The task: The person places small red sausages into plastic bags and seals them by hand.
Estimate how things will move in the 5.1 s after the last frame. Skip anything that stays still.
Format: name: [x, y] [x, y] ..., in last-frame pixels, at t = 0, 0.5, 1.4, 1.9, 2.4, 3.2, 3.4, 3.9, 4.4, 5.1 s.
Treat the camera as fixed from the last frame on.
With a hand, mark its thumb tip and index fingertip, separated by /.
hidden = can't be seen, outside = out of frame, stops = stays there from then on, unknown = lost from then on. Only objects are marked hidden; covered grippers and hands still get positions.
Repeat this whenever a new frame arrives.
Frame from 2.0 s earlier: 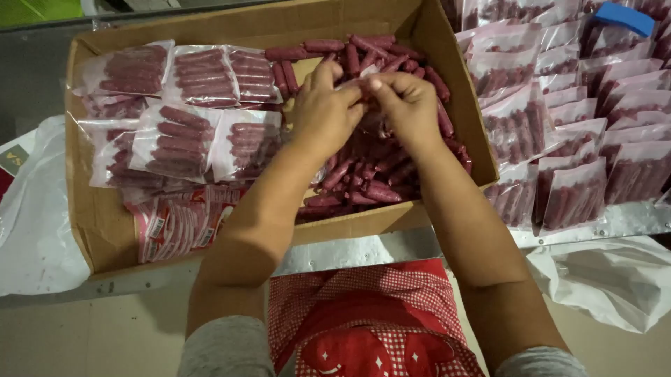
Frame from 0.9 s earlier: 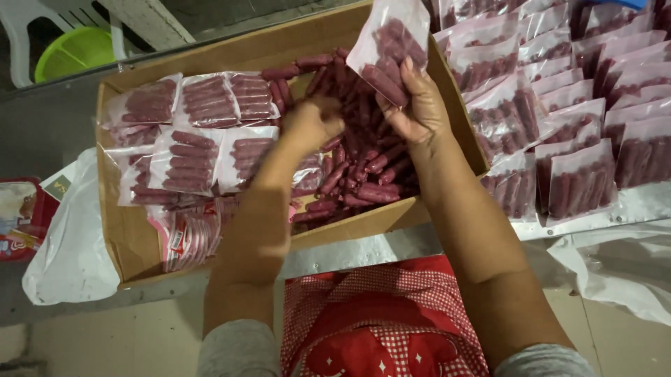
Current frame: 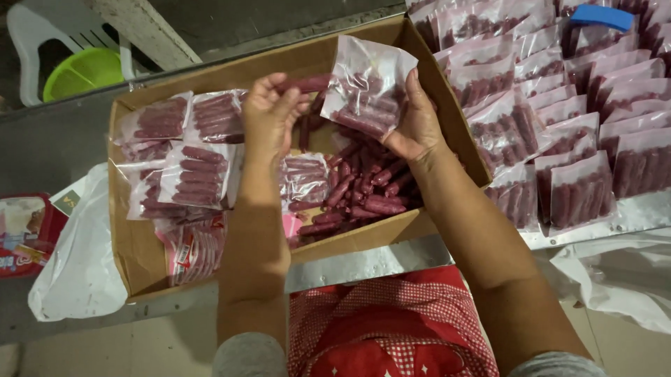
pink plastic sausage bag: [368, 88] [362, 107] [327, 100] [171, 124] [178, 165] stops
pink plastic sausage bag: hidden hidden hidden hidden hidden [231, 233] [222, 245] [308, 132] [342, 110] [342, 141]
small red sausage: [305, 85] [361, 86] [327, 77] hidden hidden hidden hidden hidden hidden hidden
left hand: [297, 91]/[285, 77] [336, 97]/[336, 96] [303, 89]/[308, 92] [121, 100]/[131, 107] [168, 190]/[184, 180] [226, 238]/[220, 245] [205, 234]/[213, 241] [283, 128]/[284, 131] [326, 117]/[326, 117] [343, 130]/[343, 133]
right hand: [414, 71]/[365, 70] [363, 103]/[358, 92] [398, 81]/[353, 81] [393, 79]/[376, 88] [391, 81]/[376, 89] [361, 98]/[360, 100] [346, 115]/[344, 113] [339, 132]/[331, 136] [358, 111]/[359, 111] [342, 122]/[355, 134]

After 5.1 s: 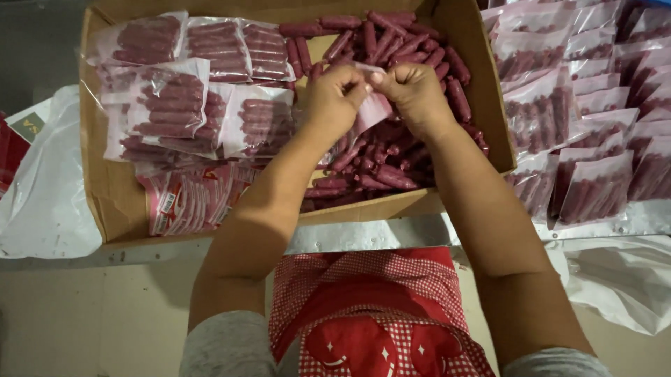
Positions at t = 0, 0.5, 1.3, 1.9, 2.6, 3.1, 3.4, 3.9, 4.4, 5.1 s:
pink plastic sausage bag: [367, 99] [409, 61] [477, 79] [446, 85] [418, 103] [403, 107] [402, 109] [402, 104] [392, 98] [402, 64]
handful of red sausages: hidden hidden [410, 126] [378, 81] [390, 91] [386, 71] [383, 82] [392, 92] [392, 103] [399, 64]
left hand: [370, 87]/[369, 90] [397, 128]/[387, 105] [406, 150]/[407, 131] [375, 109]/[381, 71] [402, 109]/[407, 81] [402, 97]/[383, 54] [406, 101]/[390, 61] [394, 106]/[395, 74] [376, 89]/[391, 80] [367, 86]/[390, 40]
right hand: [371, 77]/[383, 93] [445, 50]/[445, 30] [511, 57]/[513, 41] [472, 66]/[464, 47] [423, 60]/[413, 71] [409, 65]/[399, 65] [400, 70]/[392, 68] [408, 64]/[398, 65] [402, 70]/[399, 52] [411, 79]/[403, 46]

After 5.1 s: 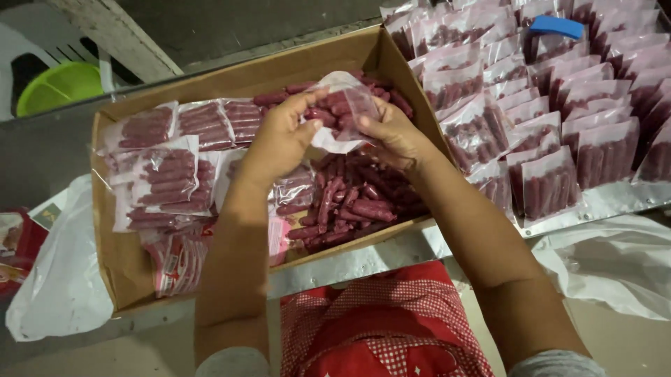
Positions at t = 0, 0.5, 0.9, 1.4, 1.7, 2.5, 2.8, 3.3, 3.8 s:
pink plastic sausage bag: [342, 111] [312, 115] [318, 123] [325, 118] [325, 114] [328, 107] [325, 118] [165, 116] [130, 176]
handful of red sausages: [340, 111] [309, 118] [319, 126] [324, 125] [326, 118] [326, 116] [324, 125] [162, 119] [134, 177]
left hand: [317, 131]/[327, 96] [294, 130]/[292, 103] [303, 138]/[298, 107] [262, 91]/[260, 78] [318, 123]/[281, 87] [279, 104]/[269, 87] [314, 92]/[315, 100] [116, 79]/[109, 107] [120, 181]/[106, 171]
right hand: [350, 121]/[343, 97] [323, 112]/[307, 84] [323, 126]/[319, 102] [332, 109]/[330, 94] [337, 104]/[331, 101] [348, 103]/[326, 86] [344, 103]/[309, 100] [361, 95]/[339, 103] [358, 96]/[341, 105]

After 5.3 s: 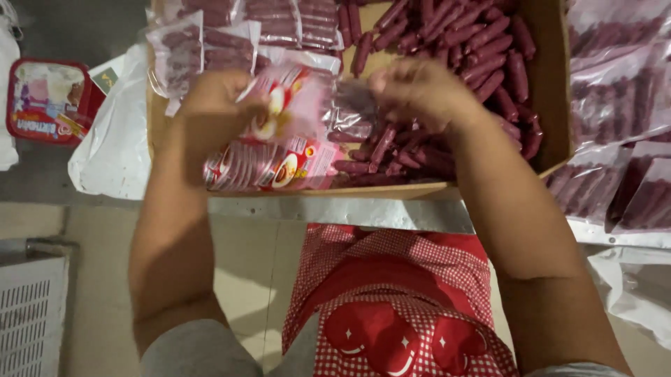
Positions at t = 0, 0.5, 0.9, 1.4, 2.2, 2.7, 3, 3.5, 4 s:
pink plastic sausage bag: [283, 103] [369, 54] [376, 54] [405, 61] [446, 45] [452, 32] [448, 31] [470, 35] [489, 69]
left hand: [265, 103]/[263, 117] [342, 56]/[341, 71] [358, 58]/[354, 65] [405, 63]/[401, 59] [398, 139]/[392, 113] [412, 133]/[402, 115] [410, 119]/[409, 79] [418, 112]/[419, 85] [406, 112]/[405, 69]
right hand: [372, 86]/[374, 87] [408, 36]/[392, 45] [393, 48]/[393, 56] [409, 36]/[408, 66] [476, 4]/[459, 20] outside outside [515, 12]/outside [515, 40]/[508, 18]

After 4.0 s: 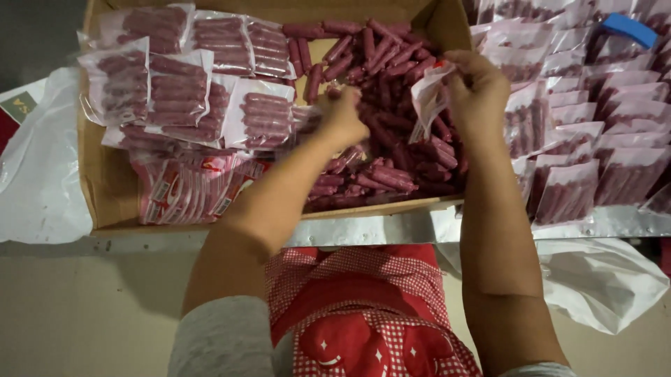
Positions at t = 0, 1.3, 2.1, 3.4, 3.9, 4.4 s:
pink plastic sausage bag: [432, 99] [411, 120] [398, 113] [417, 67] [420, 55] [416, 72]
handful of red sausages: [333, 98] [390, 102] [396, 115] [415, 79] [417, 71] [412, 90]
small red sausage: hidden hidden hidden hidden [332, 159] [343, 68]
left hand: [362, 136]/[358, 97] [391, 121]/[394, 87] [394, 103]/[398, 101] [349, 28]/[344, 33] [325, 169]/[325, 162] [344, 79]/[343, 51]
right hand: [450, 76]/[443, 59] [405, 74]/[398, 76] [405, 73]/[394, 81] [445, 84]/[412, 73] [437, 82]/[418, 62] [428, 67]/[411, 51]

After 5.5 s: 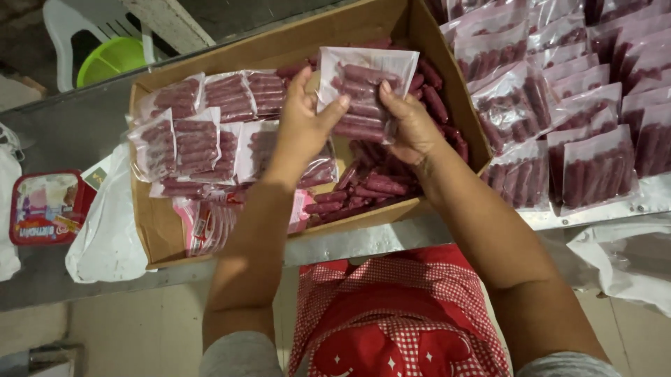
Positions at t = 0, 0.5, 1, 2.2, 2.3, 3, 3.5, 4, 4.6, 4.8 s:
pink plastic sausage bag: [364, 94] [359, 102] [180, 129] [174, 133] stops
pink plastic sausage bag: hidden hidden hidden [236, 214] [244, 194] [328, 110] [356, 109] [429, 61] [439, 69] [434, 70]
handful of red sausages: [363, 107] [355, 114] [184, 136] hidden hidden hidden hidden hidden hidden hidden
small red sausage: [370, 75] [356, 77] hidden hidden hidden hidden hidden hidden hidden hidden
left hand: [349, 102]/[309, 68] [330, 94]/[334, 98] [152, 128]/[124, 115] [216, 200]/[221, 212] [242, 194]/[244, 197] [305, 114]/[301, 99] [358, 114]/[360, 116] [357, 95]/[350, 74] [402, 79]/[375, 46] [396, 86]/[387, 57]
right hand: [380, 86]/[362, 84] [371, 95]/[353, 89] [364, 101]/[360, 91] [343, 137]/[335, 129] [334, 145]/[328, 133] [350, 108]/[349, 111] [362, 98]/[363, 115] [456, 36]/[468, 43] [467, 52]/[476, 26] [466, 54]/[454, 37]

